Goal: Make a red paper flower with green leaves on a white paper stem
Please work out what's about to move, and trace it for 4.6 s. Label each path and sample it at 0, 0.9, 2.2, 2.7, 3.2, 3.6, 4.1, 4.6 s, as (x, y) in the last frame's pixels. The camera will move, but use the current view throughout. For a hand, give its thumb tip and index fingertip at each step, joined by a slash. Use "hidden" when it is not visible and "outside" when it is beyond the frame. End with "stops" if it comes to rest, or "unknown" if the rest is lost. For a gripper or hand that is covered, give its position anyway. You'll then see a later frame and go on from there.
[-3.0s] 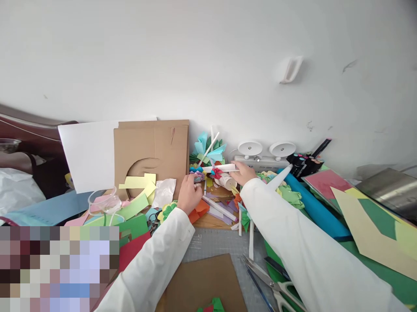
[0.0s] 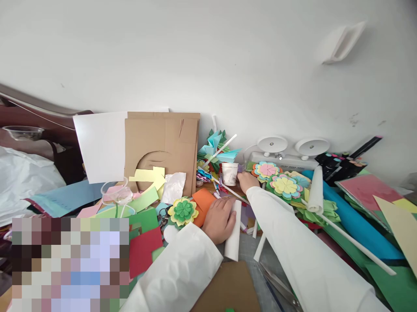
thin wooden stick: hidden hidden (226, 291) (224, 301) (223, 302) stops
left hand: (235, 213)/(238, 200) (235, 213)/(239, 201) outside/(70, 299) (51, 295)/(79, 264) (70, 278)/(91, 253) (71, 277)/(94, 255) (72, 270)/(93, 251) (64, 283)/(92, 260)
right hand: (235, 182)/(238, 178) (247, 163)/(247, 164) outside outside stops

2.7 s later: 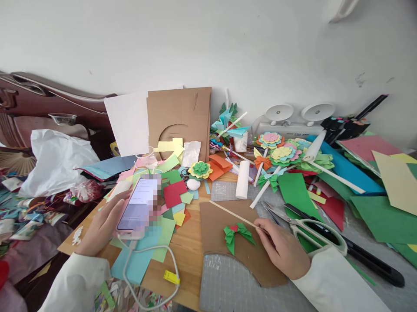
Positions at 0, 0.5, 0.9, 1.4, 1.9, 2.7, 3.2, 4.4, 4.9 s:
thin wooden stick: (235, 215) (233, 216) (233, 216) (232, 218) (233, 217) (233, 218) (241, 209) (253, 211) (258, 215)
green paper leaves with red center: (237, 234) (237, 234) (237, 234) (237, 234) (237, 234) (237, 234) (237, 234) (249, 220) (220, 197)
left hand: (124, 201)/(133, 192) (132, 196)/(139, 187) (132, 196)/(141, 190) (131, 193)/(140, 188) (129, 198)/(141, 191) (137, 212)/(150, 201) (153, 260)/(165, 226) (235, 225)/(237, 222) (214, 200)/(218, 193)
right hand: (260, 230)/(255, 229) (260, 231)/(254, 229) (259, 230)/(254, 229) (259, 230)/(254, 230) (260, 230)/(254, 229) (259, 230)/(254, 230) (265, 230)/(255, 220) (279, 238)/(265, 224) (305, 219)/(300, 218)

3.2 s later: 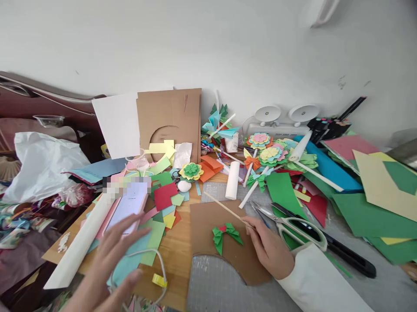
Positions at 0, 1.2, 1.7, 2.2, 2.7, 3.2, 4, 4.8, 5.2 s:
thin wooden stick: (228, 211) (240, 212) (245, 216) (245, 216) (245, 216) (245, 216) (247, 206) (295, 210) (326, 232)
long rolled white paper sheet: (300, 146) (300, 146) (300, 146) (300, 146) (311, 142) (276, 176) (191, 258) (207, 212) (216, 243)
green paper leaves with red center: (225, 235) (237, 222) (208, 200) (217, 188) stops
brown cardboard piece with curved cutout: (228, 239) (228, 239) (228, 239) (230, 227) (232, 227) (233, 225) (230, 211) stops
left hand: (137, 267)/(150, 232) (223, 227)/(225, 224) (203, 203)/(206, 195) (208, 245)/(216, 229) (218, 242)/(223, 218) (224, 214)/(227, 200) (206, 216)/(206, 218) (205, 185)/(208, 183) (211, 198)/(213, 195)
right hand: (251, 230)/(242, 221) (264, 239)/(251, 224) (289, 219)/(285, 218) (307, 155)/(307, 158) (314, 126)/(305, 135) unknown

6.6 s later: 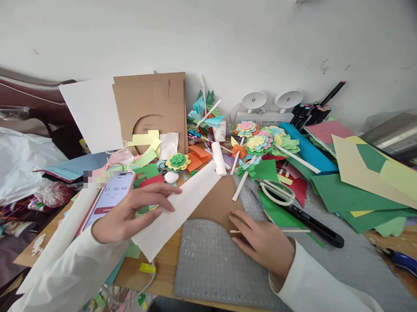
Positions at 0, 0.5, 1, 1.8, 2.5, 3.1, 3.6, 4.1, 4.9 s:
thin wooden stick: (277, 231) (289, 239) (240, 229) (221, 242) (217, 258) (246, 269) (242, 274) (217, 247) (221, 241)
long rolled white paper sheet: (177, 211) (227, 223) (223, 231) (227, 230) (228, 240) (231, 236) (231, 244) (230, 237) (227, 231)
left hand: (162, 208)/(175, 214) (195, 218)/(208, 218) (197, 224)/(213, 227) (200, 224)/(215, 224) (201, 232)/(209, 231) (209, 233)/(211, 225) (207, 226)/(211, 223) (207, 221)/(209, 221) (203, 225)/(210, 211)
right hand: (237, 235)/(231, 220) (273, 246)/(252, 232) (222, 240)/(218, 242) (220, 241)/(213, 243) (226, 259)/(216, 262) (238, 264)/(228, 259) (235, 275)/(232, 279) (228, 251)/(218, 255) (237, 244)/(224, 245)

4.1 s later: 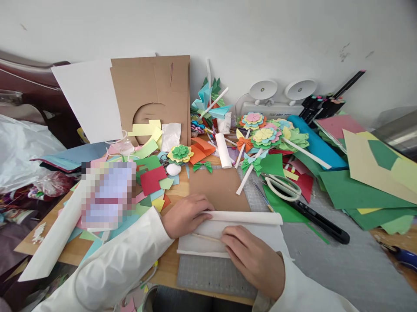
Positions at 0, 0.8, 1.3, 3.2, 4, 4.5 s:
thin wooden stick: (220, 240) (224, 234) (235, 239) stops
long rolled white paper sheet: (233, 231) (230, 224) (224, 225) (231, 229) (236, 227) (236, 227)
left hand: (211, 214)/(213, 214) (207, 218)/(214, 205) (199, 252)/(210, 244) (193, 248)/(205, 241) (196, 248)/(206, 231) (193, 247)/(208, 235)
right hand: (232, 245)/(222, 248) (242, 237)/(227, 238) (260, 229)/(244, 226) (313, 245)/(297, 221) unknown

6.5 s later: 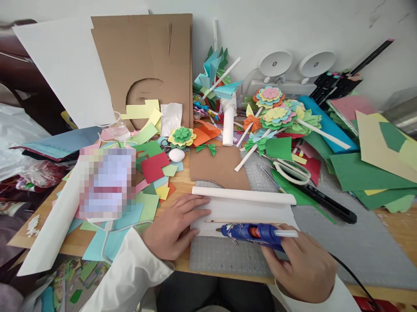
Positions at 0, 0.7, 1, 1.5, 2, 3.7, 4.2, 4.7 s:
blue hot glue gun: (255, 234) (293, 242) (270, 233) (273, 235) (307, 242) hidden hidden (302, 242)
right hand: (268, 235)/(268, 234) (291, 244)/(306, 246) (279, 239)/(285, 237) (287, 241)/(290, 240) (320, 253)/(328, 253) unknown

